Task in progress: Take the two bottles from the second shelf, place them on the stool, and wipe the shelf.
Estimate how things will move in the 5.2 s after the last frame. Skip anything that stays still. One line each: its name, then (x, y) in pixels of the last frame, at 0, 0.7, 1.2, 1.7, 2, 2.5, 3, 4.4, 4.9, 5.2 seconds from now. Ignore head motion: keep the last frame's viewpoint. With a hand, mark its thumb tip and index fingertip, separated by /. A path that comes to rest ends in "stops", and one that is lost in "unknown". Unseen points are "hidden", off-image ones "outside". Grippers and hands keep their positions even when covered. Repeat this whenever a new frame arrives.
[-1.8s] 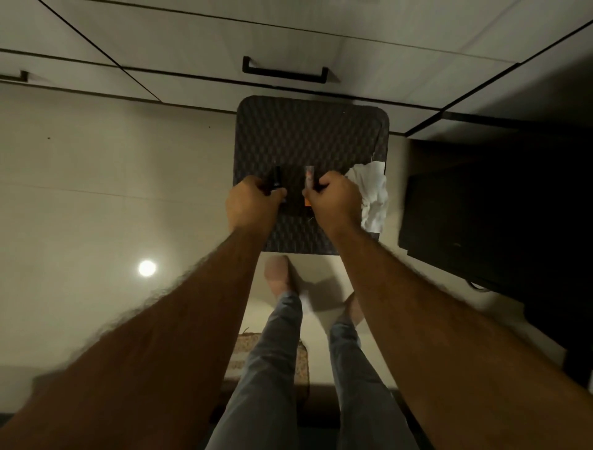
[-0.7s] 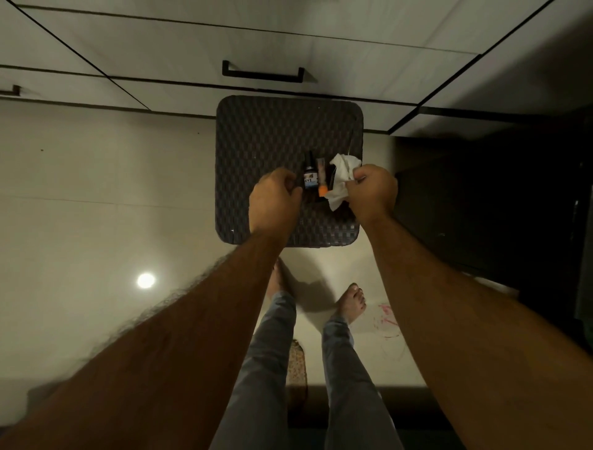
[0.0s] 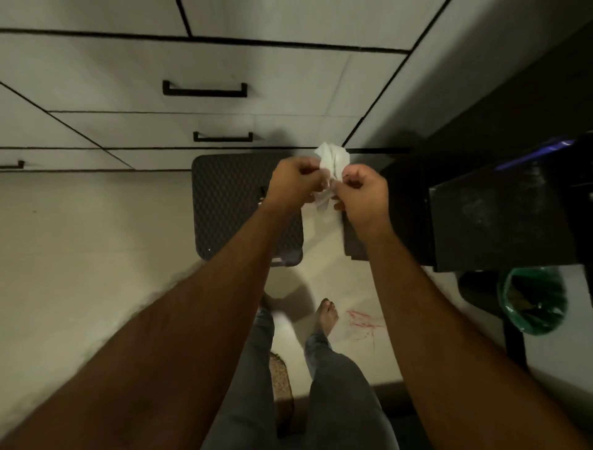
crumpled white tissue: (331, 170) outside hidden hidden hidden hidden hidden hidden hidden hidden
left hand: (324, 176)/(324, 178) outside unknown
right hand: (333, 184)/(336, 181) outside unknown

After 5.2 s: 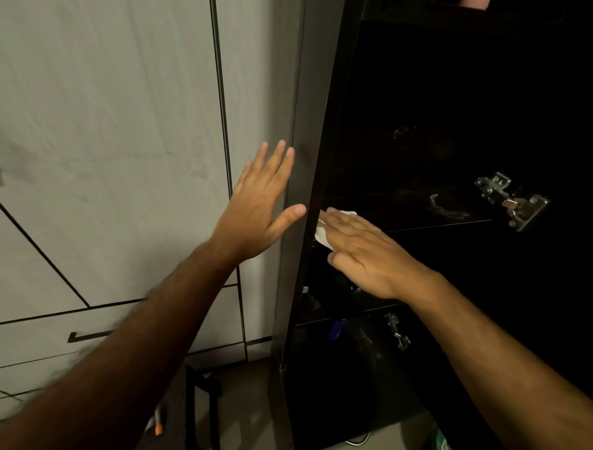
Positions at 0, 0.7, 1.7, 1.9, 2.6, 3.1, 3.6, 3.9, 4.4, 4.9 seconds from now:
crumpled white tissue: (324, 230) (332, 206) (367, 203) (377, 211) (397, 203) (411, 206) (426, 201) (435, 196) (443, 193) (441, 193)
left hand: (305, 201)/(285, 149) (308, 202)/(287, 149) (340, 182)/(324, 139) (358, 181)/(340, 137) (388, 190)/(386, 142) (400, 194)/(400, 148) (421, 194)/(422, 147) (427, 197)/(430, 151) (427, 190)/(429, 145) (419, 185)/(423, 138)
right hand: (330, 250)/(317, 216) (320, 235)/(310, 202) (370, 217)/(364, 194) (386, 224)/(374, 200) (402, 215)/(395, 193) (418, 219)/(411, 195) (424, 214)/(425, 193) (431, 206)/(437, 191) (436, 198)/(449, 189) (433, 198)/(450, 190)

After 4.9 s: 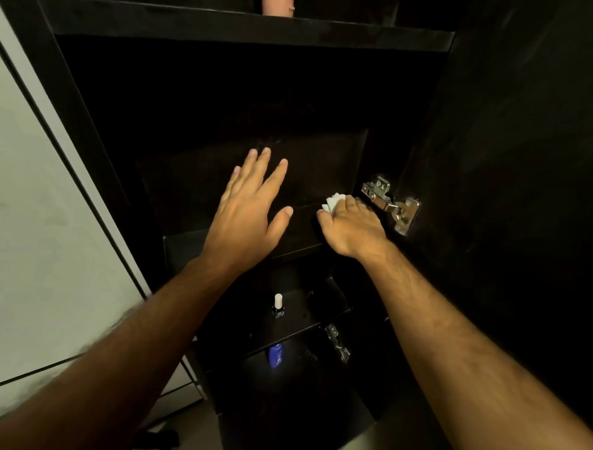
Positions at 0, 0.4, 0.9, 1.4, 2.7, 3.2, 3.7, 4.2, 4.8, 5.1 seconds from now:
crumpled white tissue: (334, 203) (277, 217) (335, 210) (276, 245) (356, 147) (352, 112) (341, 174) (336, 178) (302, 190) (314, 131)
left hand: (287, 204)/(280, 154) (266, 193)/(258, 143) (260, 201)/(250, 151) (252, 208)/(244, 153) (254, 164)/(247, 119) (250, 161)/(240, 118) (250, 162)/(241, 119) (251, 165)/(244, 124) (248, 162)/(240, 122) (245, 156)/(236, 110)
right hand: (322, 210)/(345, 198) (274, 228)/(279, 209) (329, 217)/(344, 208) (265, 265)/(281, 233) (332, 112)/(353, 147) (318, 116)/(366, 107) (319, 191)/(355, 171) (334, 187)/(340, 186) (307, 194)/(309, 189) (332, 123)/(336, 118)

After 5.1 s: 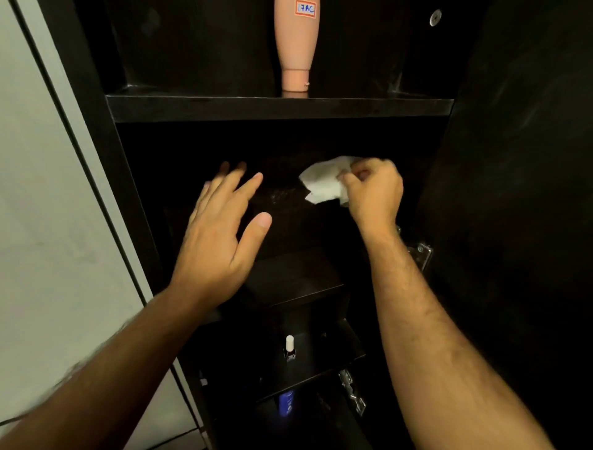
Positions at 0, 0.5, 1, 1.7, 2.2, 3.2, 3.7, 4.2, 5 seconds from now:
crumpled white tissue: (326, 180) (330, 201) (288, 216) (302, 200) (243, 232) (245, 141) (269, 153) (236, 183) (183, 230)
left hand: (263, 210)/(256, 168) (259, 212)/(250, 171) (260, 224)/(245, 181) (249, 248)/(225, 194) (180, 241)/(114, 175) (167, 234)/(108, 164) (153, 216)/(88, 146) (142, 209)/(89, 141) (141, 209)/(97, 145)
right hand: (343, 173)/(347, 168) (333, 200)/(345, 195) (291, 221)/(289, 217) (308, 203)/(309, 204) (252, 241)/(252, 231) (248, 149)/(252, 143) (273, 139)/(275, 137) (209, 144)/(217, 131) (182, 242)/(178, 236)

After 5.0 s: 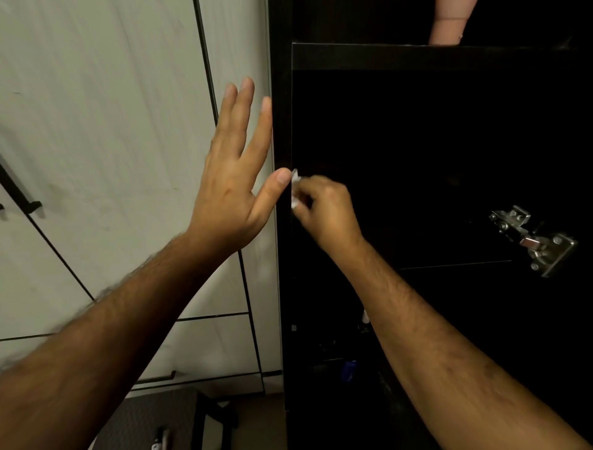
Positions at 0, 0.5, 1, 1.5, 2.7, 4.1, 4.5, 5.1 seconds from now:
crumpled white tissue: (296, 188) (296, 208) (300, 187) (300, 131) (431, 114) (434, 225) (347, 240) (472, 278)
left hand: (286, 157)/(258, 96) (278, 161)/(255, 106) (268, 158)/(246, 105) (272, 145)/(243, 82) (393, 151)/(382, 71) (384, 240)/(387, 185) (364, 247)/(367, 192) (360, 291)/(359, 234)
right hand: (293, 199)/(291, 193) (290, 212)/(292, 210) (285, 197)/(291, 187) (280, 104)/(273, 100) (438, 95)/(436, 100) (439, 228)/(448, 226) (355, 239)/(348, 232) (483, 275)/(474, 270)

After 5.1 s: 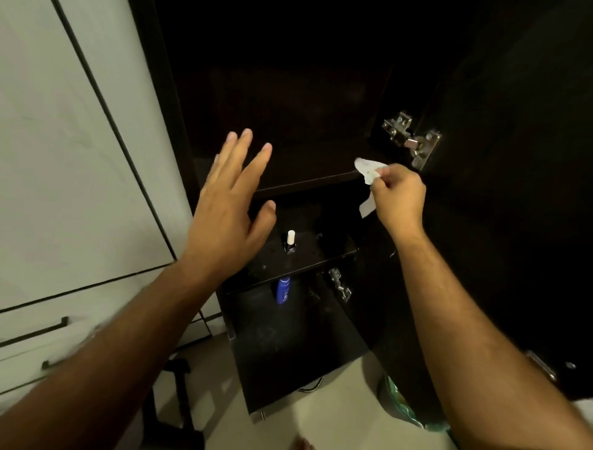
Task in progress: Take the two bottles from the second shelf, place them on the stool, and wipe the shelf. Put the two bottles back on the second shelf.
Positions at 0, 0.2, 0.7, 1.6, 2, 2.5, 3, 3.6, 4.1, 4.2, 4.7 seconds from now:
small black nail polish bottle: (99, 410) (99, 410) (99, 410) (99, 410) (99, 410) (99, 410) (99, 410) (102, 407) (99, 405) (100, 400) (138, 355)
slim clear bottle with orange cap: (110, 407) (110, 407) (110, 407) (110, 407) (110, 407) (110, 407) (110, 407) (112, 403) (115, 399) (126, 388) (177, 337)
crumpled white tissue: (370, 181) (374, 178) (307, 181) (103, 387) (82, 448) (61, 441) (54, 448) stops
left hand: (271, 198)/(263, 140) (284, 222)/(271, 168) (285, 226)/(267, 173) outside outside outside (63, 413)/(64, 411) (105, 407)/(99, 417) (103, 405)/(101, 403) (105, 399)/(103, 398) (149, 358)/(141, 355)
right hand: (378, 177)/(371, 173) (381, 175)/(378, 170) (316, 180)/(310, 175) (82, 389)/(79, 384) outside/(56, 447) outside (114, 402)/(115, 404) (107, 406)/(118, 407) (112, 409)/(117, 404) (121, 400)/(125, 394) (175, 353)/(178, 342)

